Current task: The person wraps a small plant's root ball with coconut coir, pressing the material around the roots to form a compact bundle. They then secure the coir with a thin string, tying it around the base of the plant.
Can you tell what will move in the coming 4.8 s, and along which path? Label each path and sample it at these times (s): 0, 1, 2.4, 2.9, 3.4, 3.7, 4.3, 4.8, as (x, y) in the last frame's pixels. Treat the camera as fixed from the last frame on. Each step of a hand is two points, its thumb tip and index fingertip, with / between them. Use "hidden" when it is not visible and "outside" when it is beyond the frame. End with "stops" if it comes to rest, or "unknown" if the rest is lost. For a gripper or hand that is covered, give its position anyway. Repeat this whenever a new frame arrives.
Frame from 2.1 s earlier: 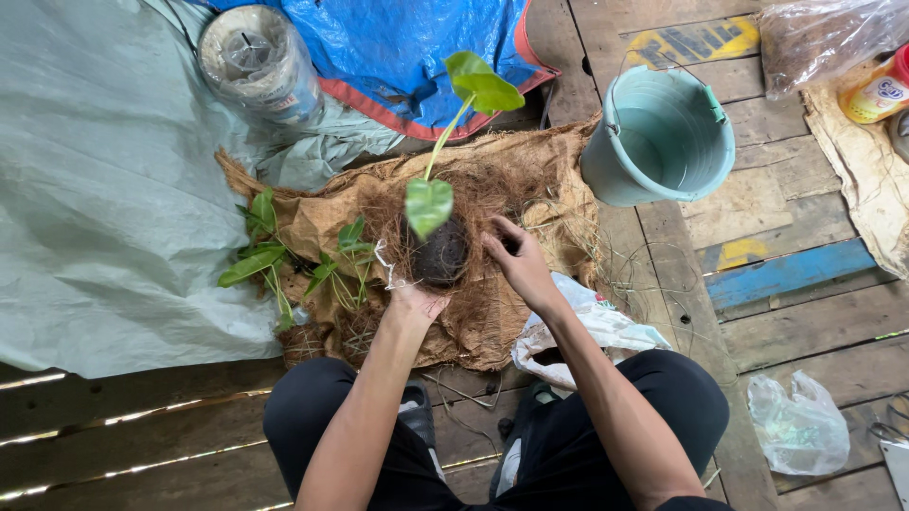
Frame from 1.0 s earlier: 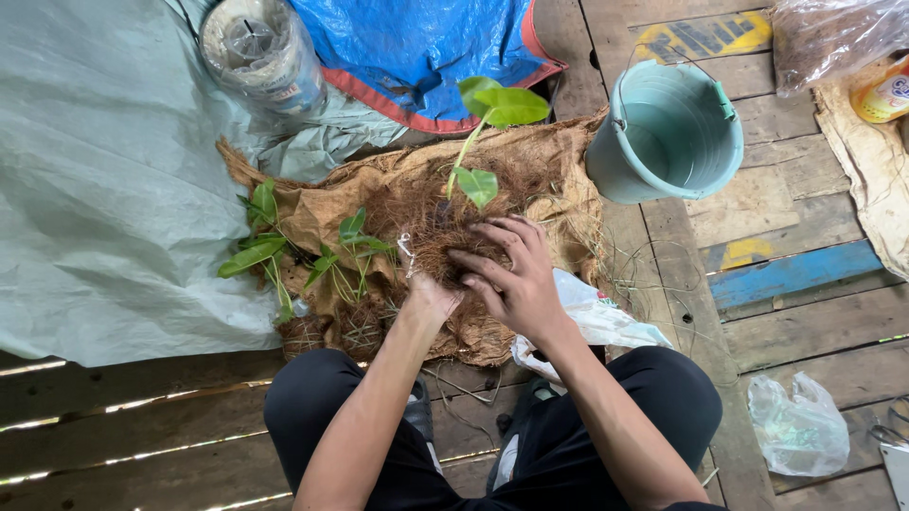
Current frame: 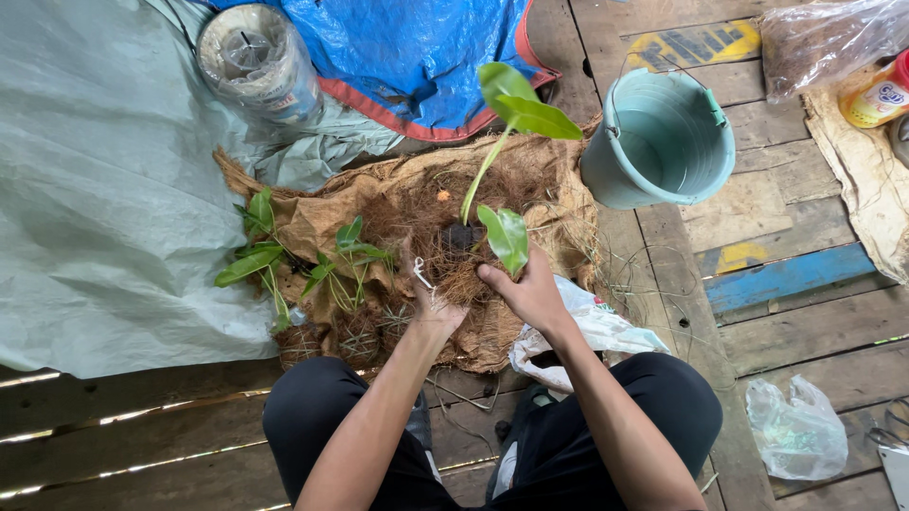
small leafy plant with coir-wrapped root ball: (459, 251) (453, 241) (505, 250) (498, 258) (499, 263) (504, 258) (515, 247) (499, 254)
left hand: (404, 239)/(454, 235) (404, 240)/(446, 230) (506, 272)/(480, 232) (502, 278)/(484, 225) (501, 279)/(485, 247) (507, 271)/(480, 240) (474, 278)/(464, 220) (493, 296)/(464, 226)
right hand: (478, 270)/(496, 221) (487, 257)/(495, 235) (495, 275)/(524, 216) (491, 280)/(505, 227) (508, 305)/(512, 226) (502, 287)/(487, 259) (524, 259)/(500, 246) (495, 269)/(512, 250)

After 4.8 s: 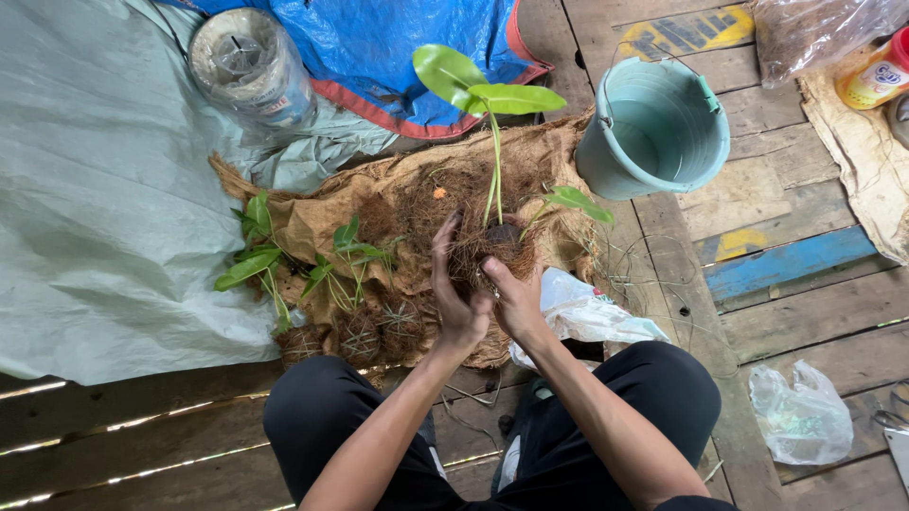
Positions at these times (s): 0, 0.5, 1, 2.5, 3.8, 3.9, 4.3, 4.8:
small leafy plant with coir-wrapped root ball: (493, 250) (482, 248) (471, 243) (453, 265) (445, 235) (445, 231) (452, 239) (460, 242)
left hand: (485, 292)/(456, 223) (493, 275)/(450, 220) (463, 268)/(445, 223) (416, 252)/(455, 241) (412, 235)/(438, 227) (419, 236)/(444, 229) (429, 243)/(451, 235) (443, 254)/(455, 245)
right hand: (490, 265)/(507, 246) (520, 279)/(492, 242) (503, 248)/(516, 215) (484, 256)/(477, 225) (453, 294)/(463, 248) (459, 292)/(467, 256) (469, 290)/(467, 274) (478, 285)/(478, 271)

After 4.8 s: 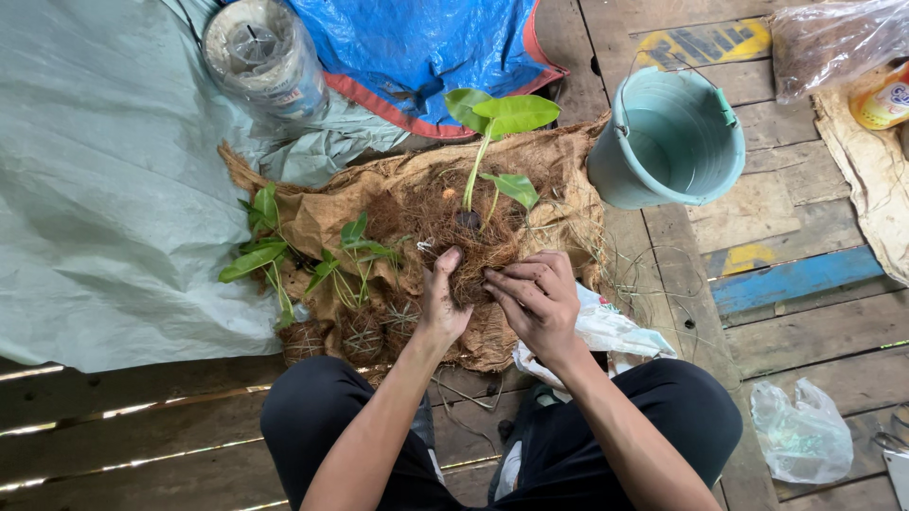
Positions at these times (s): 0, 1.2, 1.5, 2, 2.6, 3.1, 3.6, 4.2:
small leafy plant with coir-wrapped root ball: (473, 244) (470, 243) (471, 241) (471, 241) (485, 244) (444, 233) (406, 251) (399, 257)
left hand: (454, 256)/(466, 246) (454, 256)/(453, 246) (451, 252)/(445, 245) (451, 254)/(444, 250) (464, 287)/(431, 260) (430, 254)/(448, 244) (398, 274)/(395, 265) (386, 281)/(409, 271)
right hand: (489, 288)/(491, 273) (490, 272)/(509, 238) (478, 288)/(481, 265) (482, 288)/(490, 272) (481, 276)/(523, 209) (558, 236)/(544, 212) (498, 248)/(493, 244) (500, 243)/(499, 214)

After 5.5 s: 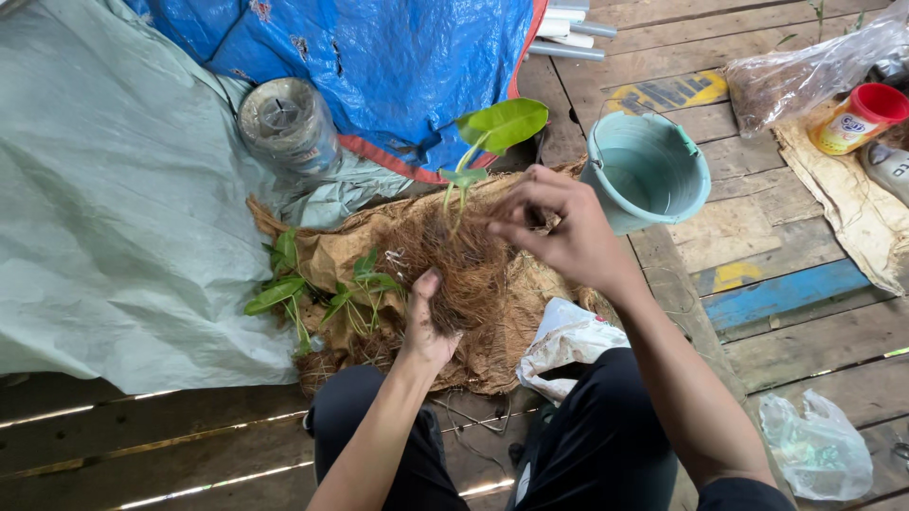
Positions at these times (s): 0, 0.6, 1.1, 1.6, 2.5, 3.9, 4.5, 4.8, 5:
small leafy plant with coir-wrapped root ball: (457, 267) (448, 261) (438, 292) (448, 287) (446, 282) (453, 278) (450, 281) (474, 289) (480, 291)
left hand: (435, 276)/(463, 264) (446, 271)/(450, 253) (415, 290)/(446, 282) (425, 305)/(452, 294) (443, 306)/(460, 296) (457, 305)/(452, 297) (466, 302)/(445, 283) (501, 309)/(455, 262) (507, 309)/(458, 267)
right hand: (496, 227)/(502, 216) (477, 233)/(488, 220) (463, 276)/(459, 252) (468, 289)/(464, 256) (463, 307)/(463, 272) (481, 282)/(479, 267) (520, 269)/(514, 246) (516, 274)/(489, 270) (521, 277)/(494, 275)

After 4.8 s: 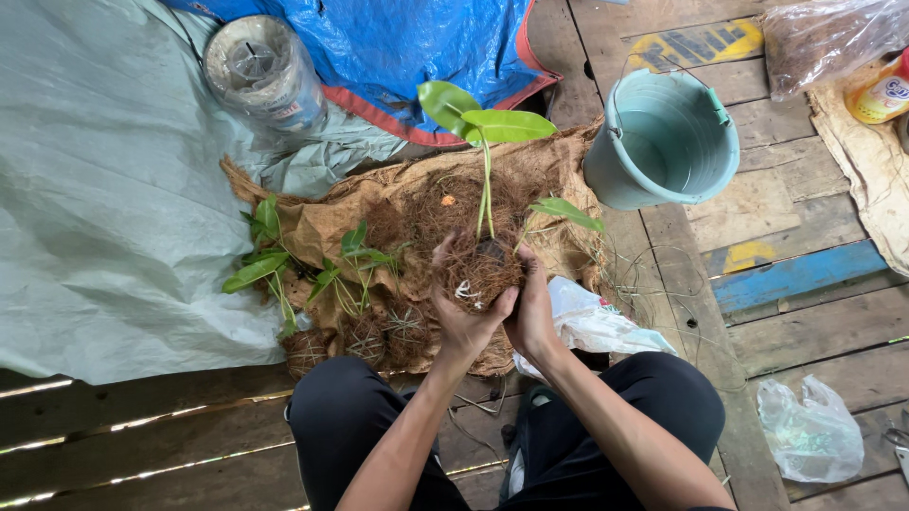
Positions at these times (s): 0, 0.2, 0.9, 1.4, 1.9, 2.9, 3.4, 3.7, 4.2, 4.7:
small leafy plant with coir-wrapped root ball: (483, 265) (489, 267) (509, 262) (480, 260) (500, 262) (517, 247) (494, 260) (483, 258) (454, 258) (433, 262)
left hand: (515, 295)/(462, 235) (521, 293)/(466, 240) (521, 310)/(508, 253) (455, 263)/(457, 243) (475, 281)/(476, 241) (473, 252)/(476, 210) (451, 245)/(476, 218) (433, 251)/(460, 238) (396, 259)/(423, 246) (380, 257)/(414, 244)
right hand: (531, 249)/(499, 240) (535, 251)/(504, 246) (548, 246)/(515, 243) (526, 250)/(502, 235) (488, 268)/(489, 249) (490, 263)/(509, 229) (462, 298)/(494, 228) (458, 309)/(492, 219) (481, 293)/(519, 199) (500, 250)/(500, 222)

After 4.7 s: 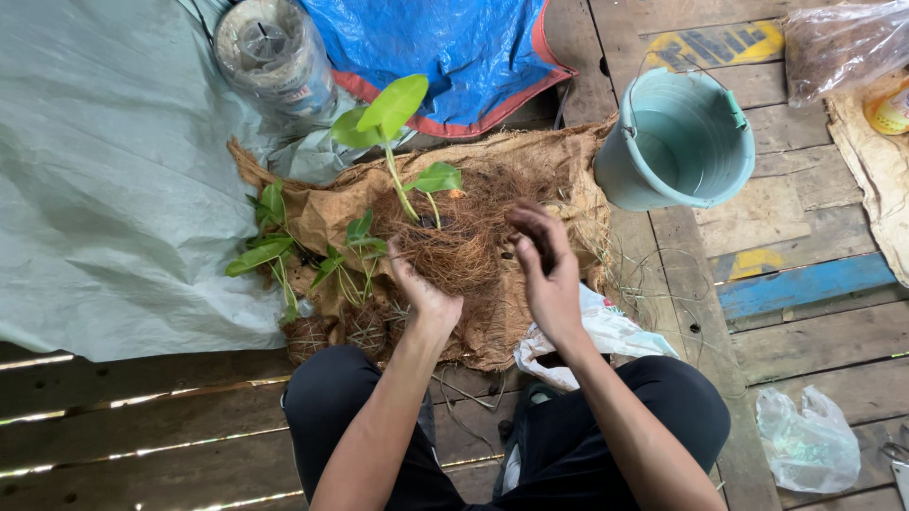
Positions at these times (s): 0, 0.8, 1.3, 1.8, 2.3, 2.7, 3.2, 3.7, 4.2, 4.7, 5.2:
small leafy plant with coir-wrapped root ball: (445, 248) (432, 263) (437, 273) (441, 272) (447, 258) (463, 256) (471, 255) (481, 266) (469, 268) stops
left hand: (392, 241)/(425, 229) (385, 258)/(420, 243) (392, 258)/(424, 243) (401, 259)/(433, 249) (403, 244)/(434, 234) (417, 230)/(451, 218) (432, 218)/(475, 215) (449, 227)/(492, 229) (428, 233)/(466, 229) (435, 237)/(470, 237) (437, 235)/(472, 231)
right hand: (517, 239)/(517, 211) (509, 260)/(503, 253) (511, 230)/(512, 211) (501, 242)/(509, 226) (501, 192)/(505, 196) (502, 171)/(507, 161) (513, 248)/(506, 236) (520, 266)/(497, 245) (500, 277)/(488, 253) (488, 272)/(492, 251) (489, 270)/(497, 254)

